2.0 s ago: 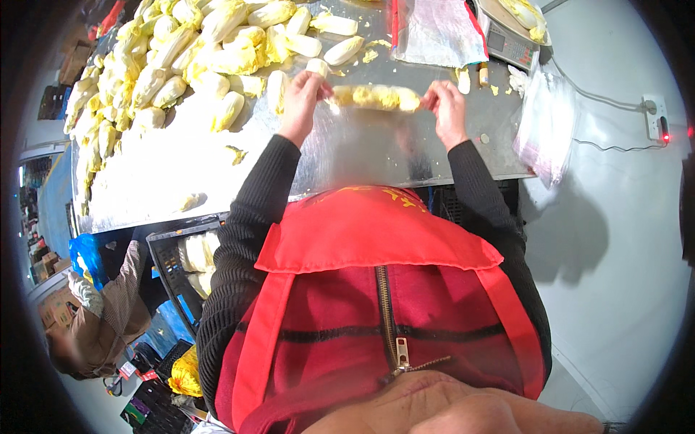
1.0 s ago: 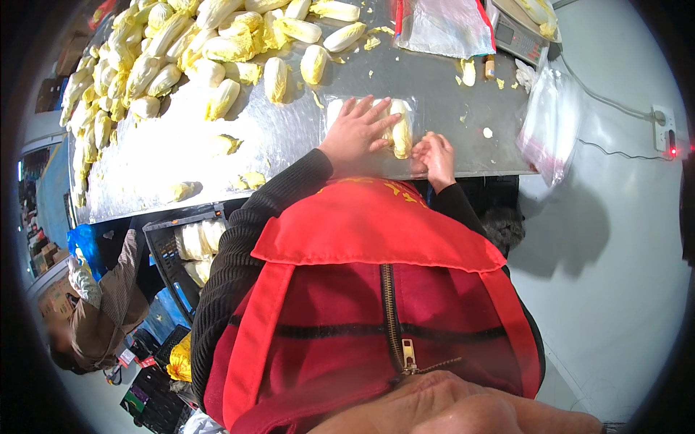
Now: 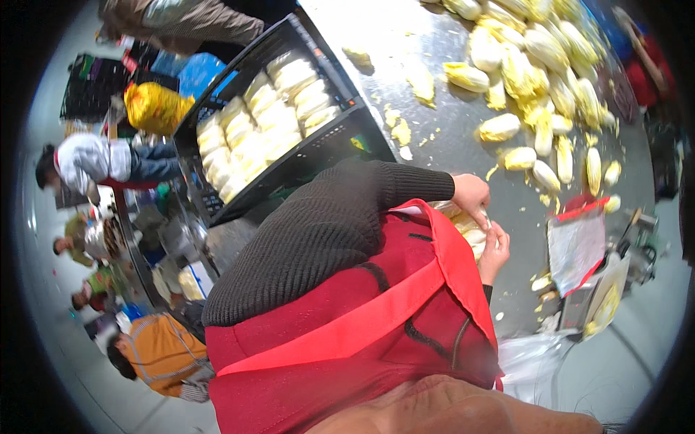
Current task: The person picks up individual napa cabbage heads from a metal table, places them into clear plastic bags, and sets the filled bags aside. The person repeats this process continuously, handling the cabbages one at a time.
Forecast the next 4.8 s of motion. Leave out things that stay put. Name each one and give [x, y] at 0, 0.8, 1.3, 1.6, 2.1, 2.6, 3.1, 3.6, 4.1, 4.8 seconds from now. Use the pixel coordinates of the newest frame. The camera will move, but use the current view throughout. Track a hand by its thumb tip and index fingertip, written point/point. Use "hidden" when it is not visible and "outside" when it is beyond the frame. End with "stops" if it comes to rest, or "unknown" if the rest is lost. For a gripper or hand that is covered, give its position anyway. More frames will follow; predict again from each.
clear bag packed with cabbages: [465, 225] [201, 118] [217, 114] [217, 120] [212, 140] stops
red and white plastic wrapping sheet: [577, 245] [577, 245] [577, 245] [577, 245] [577, 245] [577, 243] [510, 228] [505, 223] [498, 201] [498, 201]
small napa cabbage head: [356, 56] [356, 56] [356, 56] [356, 56] [356, 56] [356, 56] [355, 49] [467, 95] [482, 179] [481, 174]
small napa cabbage head: [498, 128] [498, 128] [498, 128] [498, 128] [498, 128] [498, 128] [498, 128] [498, 128] [498, 128] [530, 200]
left hand: [479, 229]/[475, 207] [232, 110]/[223, 115] [270, 105]/[257, 96] [254, 121]/[250, 110] [295, 67]/[292, 67] [351, 77]/[352, 71] [375, 47]/[353, 32] [463, 108]/[470, 95] [476, 191]/[491, 182] [468, 177]/[490, 164]
right hand: [490, 229]/[492, 225] [393, 141]/[390, 138] [399, 178]/[399, 174] [410, 181]/[412, 176] [509, 255]/[507, 262] [544, 244]/[554, 238] [465, 257]/[466, 253] [476, 193]/[496, 183] [516, 182]/[519, 178] [526, 195]/[548, 193]

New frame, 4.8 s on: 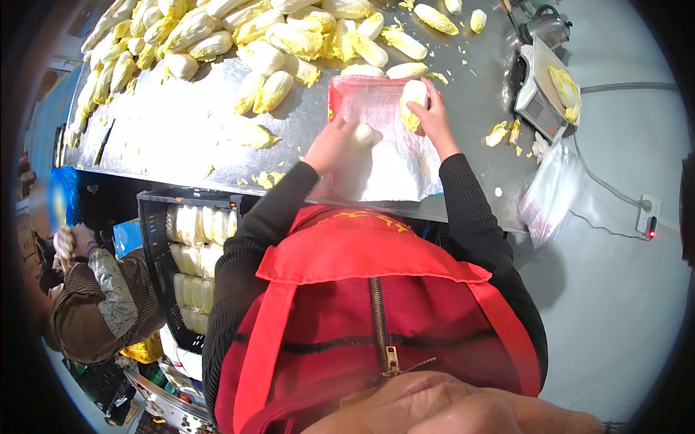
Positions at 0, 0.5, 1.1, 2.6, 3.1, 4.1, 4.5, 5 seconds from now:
red and white plastic wrapping sheet: [386, 139] [386, 139] [386, 139] [386, 139] [386, 139] [391, 139] [394, 144] [402, 133]
small napa cabbage head: [359, 137] [370, 104] [373, 103] [372, 103] [381, 94] [389, 105] [392, 104] [389, 97]
small napa cabbage head: [414, 104] [392, 102] [391, 107] [407, 103] [404, 105] [407, 95] [408, 97] [403, 90]
left hand: [355, 149]/[357, 120] [378, 110]/[362, 93] [390, 123]/[357, 91] [391, 119]/[362, 93] [393, 101]/[372, 87] [379, 111]/[371, 112] [375, 121]/[377, 120] [381, 118]/[381, 118]
right hand: [407, 104]/[421, 80] [385, 108]/[401, 90] [404, 106]/[403, 106] [415, 109]/[420, 104] [425, 103]/[426, 103] [415, 104]/[419, 89] [386, 120]/[420, 89] [381, 131]/[383, 92]

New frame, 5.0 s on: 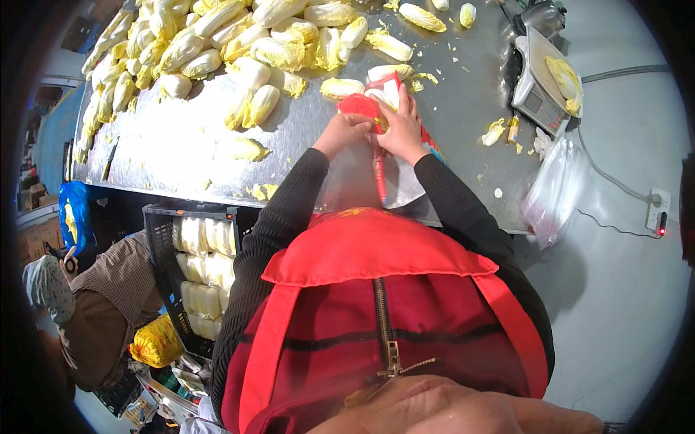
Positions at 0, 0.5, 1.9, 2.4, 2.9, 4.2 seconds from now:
red and white plastic wrapping sheet: [389, 139] [397, 161] [417, 166] [414, 172] [424, 183] [426, 185]
small napa cabbage head: [377, 102] [385, 112] [405, 138] hidden hidden hidden
small napa cabbage head: [391, 94] hidden [418, 130] [406, 132] hidden hidden
left hand: [370, 124]/[371, 124] [379, 147]/[377, 112] [383, 145]/[379, 117] [417, 174]/[428, 148] [407, 161]/[423, 142] [404, 162]/[421, 143]
right hand: [372, 137]/[372, 97] [376, 163]/[381, 115] [394, 173]/[399, 137] [389, 170]/[403, 142] [464, 160]/[462, 158] [551, 194]/[551, 196]

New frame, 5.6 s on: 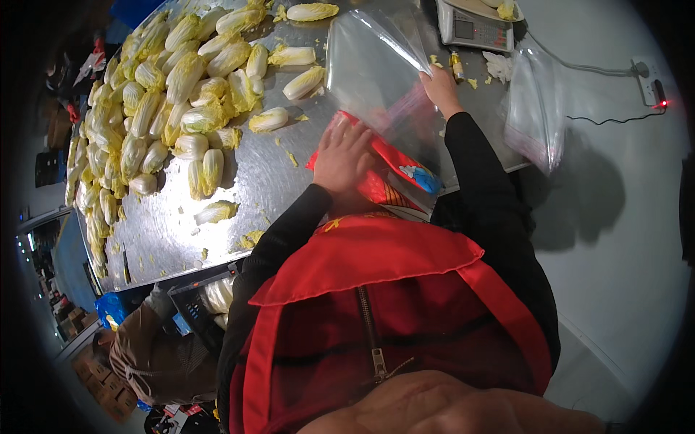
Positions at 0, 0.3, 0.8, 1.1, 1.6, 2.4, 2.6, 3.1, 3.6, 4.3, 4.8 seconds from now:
red and white plastic wrapping sheet: [375, 168] [371, 172] [374, 177] [368, 184] [360, 184] [418, 154] [419, 157] [409, 163] [389, 164] [387, 165] [396, 167]
small napa cabbage head: hidden hidden hidden hidden [350, 164] [424, 136] [427, 141] [416, 141] [393, 149] [387, 152] [400, 153]
small napa cabbage head: hidden hidden hidden hidden [362, 151] [438, 132] [439, 138] [430, 140] [411, 143] [404, 148] [417, 150]
left hand: [368, 157]/[368, 131] [368, 160]/[372, 135] [355, 166]/[354, 140] [343, 179]/[348, 157] [318, 136]/[325, 133] [364, 89]/[368, 78] [390, 105]/[388, 97] [376, 99]/[372, 98] [366, 89]/[365, 89] [362, 76]/[355, 80] [379, 83]/[378, 79]
right hand: [420, 72]/[428, 68] [380, 167]/[386, 120] [357, 188]/[350, 142] [349, 206]/[336, 155] [364, 205]/[353, 163] [410, 171]/[428, 139] [411, 179]/[430, 146] [404, 189]/[423, 153] [385, 192]/[397, 156] [380, 190]/[389, 158] [388, 192]/[403, 162]

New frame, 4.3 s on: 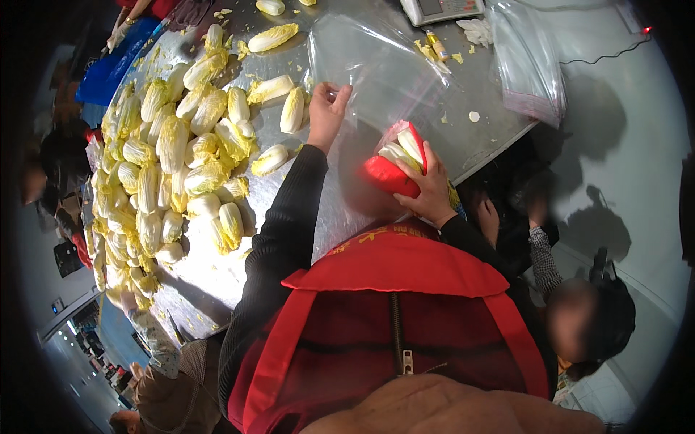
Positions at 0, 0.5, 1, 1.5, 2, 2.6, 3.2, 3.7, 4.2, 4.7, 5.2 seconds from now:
red and white plastic wrapping sheet: [399, 168] [408, 168] [429, 166] [426, 161] [433, 159] [435, 162] [434, 160] [441, 157] [441, 161] [442, 157] [422, 161]
small napa cabbage head: [395, 155] [408, 152] [429, 152] [428, 148] [438, 145] [439, 147] [439, 146] [446, 142] [447, 142] [448, 139] [421, 146]
small napa cabbage head: [410, 145] [424, 145] [448, 148] [447, 144] [456, 143] [457, 144] [456, 143] [463, 141] [463, 143] [464, 134] [439, 139]
small stack of clear plastic bags: [374, 71] [374, 71] [374, 71] [372, 73] [371, 69] [374, 72] [374, 72] [355, 52] [331, 33] [359, 61] [359, 61]
left hand: [345, 87]/[340, 92] [365, 89]/[362, 84] [410, 115]/[401, 99] [396, 96]/[383, 84] [406, 112]/[391, 82] [407, 104]/[395, 83] [411, 110]/[396, 83] [377, 63]/[367, 59] [319, 63]/[329, 63] [367, 132]/[374, 141] [358, 48]/[353, 45]
right hand: [399, 194]/[399, 161] [408, 195]/[414, 162] [423, 193]/[436, 156] [420, 189]/[435, 153] [427, 187]/[444, 153] [429, 188]/[446, 155] [428, 186]/[445, 154] [435, 184]/[454, 151] [436, 187]/[457, 153] [441, 183]/[456, 147] [423, 190]/[430, 154]

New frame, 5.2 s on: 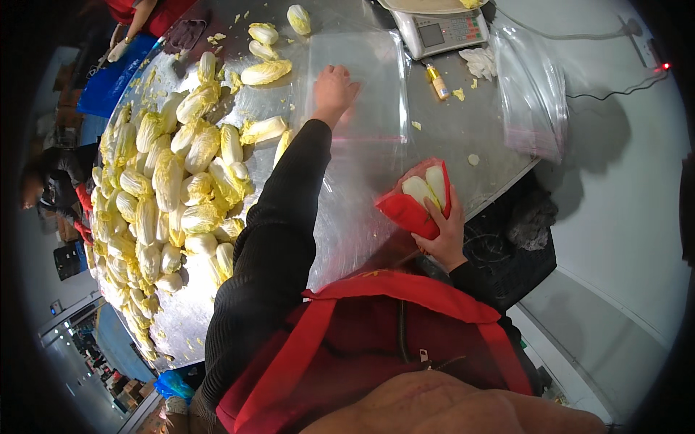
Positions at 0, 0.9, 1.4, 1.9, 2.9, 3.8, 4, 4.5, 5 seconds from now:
red and white plastic wrapping sheet: [417, 206] [424, 208] [396, 225] [380, 234] [361, 210] [312, 216] [311, 218] [302, 231] [263, 269]
small napa cabbage head: [417, 191] [411, 168] [386, 190] [364, 209] hidden hidden hidden hidden hidden
small napa cabbage head: [435, 183] [427, 160] [404, 193] [375, 197] hidden hidden hidden hidden hidden
single clear plastic bag: hidden [348, 106] [345, 259] [344, 256] [295, 165] [276, 182] [269, 182] [279, 219] [276, 279]
left hand: [354, 81]/[350, 78] [345, 120]/[339, 116] [356, 207]/[354, 204] [345, 210]/[341, 208] [314, 211]/[285, 191] [325, 240]/[282, 189] [287, 222]/[283, 191] [308, 255]/[316, 225] [277, 274]/[298, 249]
right hand: [417, 235]/[425, 200] [427, 238]/[439, 185] [396, 239]/[405, 198] [381, 249]/[382, 210] [364, 223]/[371, 169] [316, 217]/[309, 170] [306, 225]/[298, 175] [293, 236]/[283, 188] [244, 281]/[225, 250]

